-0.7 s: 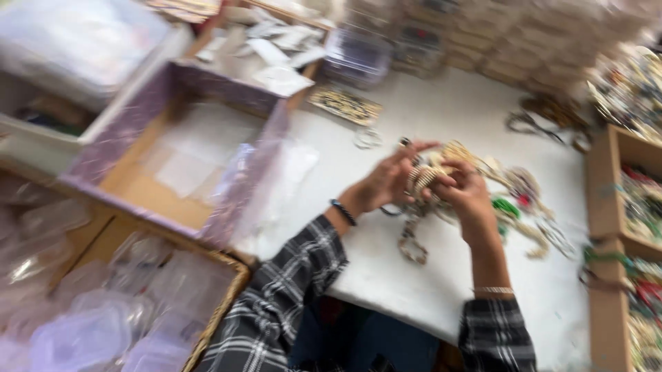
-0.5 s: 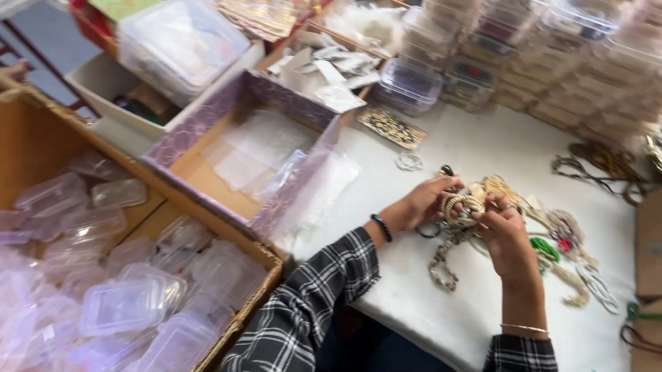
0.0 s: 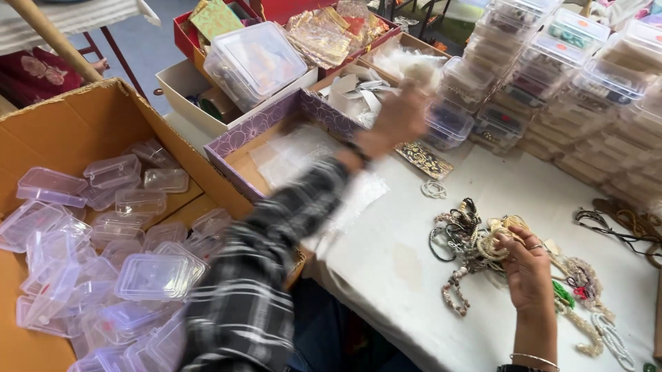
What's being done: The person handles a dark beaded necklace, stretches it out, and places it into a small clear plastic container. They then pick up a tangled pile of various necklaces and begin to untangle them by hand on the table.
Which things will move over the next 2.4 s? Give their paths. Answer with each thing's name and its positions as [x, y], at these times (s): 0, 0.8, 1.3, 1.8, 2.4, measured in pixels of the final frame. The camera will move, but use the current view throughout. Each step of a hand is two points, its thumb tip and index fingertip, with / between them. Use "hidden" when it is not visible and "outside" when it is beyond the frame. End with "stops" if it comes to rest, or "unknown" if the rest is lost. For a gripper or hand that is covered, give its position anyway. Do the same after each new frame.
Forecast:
cream pearl bead loops: [494, 241] [481, 240] [489, 240] [496, 239] [483, 263]
small clear plastic container: [211, 224] [189, 244] [177, 202] stops
left hand: [421, 113]/[420, 102] [178, 264]/[182, 221] [137, 237]/[130, 214] [139, 191]/[140, 188] [142, 211]/[137, 211]
right hand: [504, 238]/[509, 226] [475, 239]/[479, 238] unknown

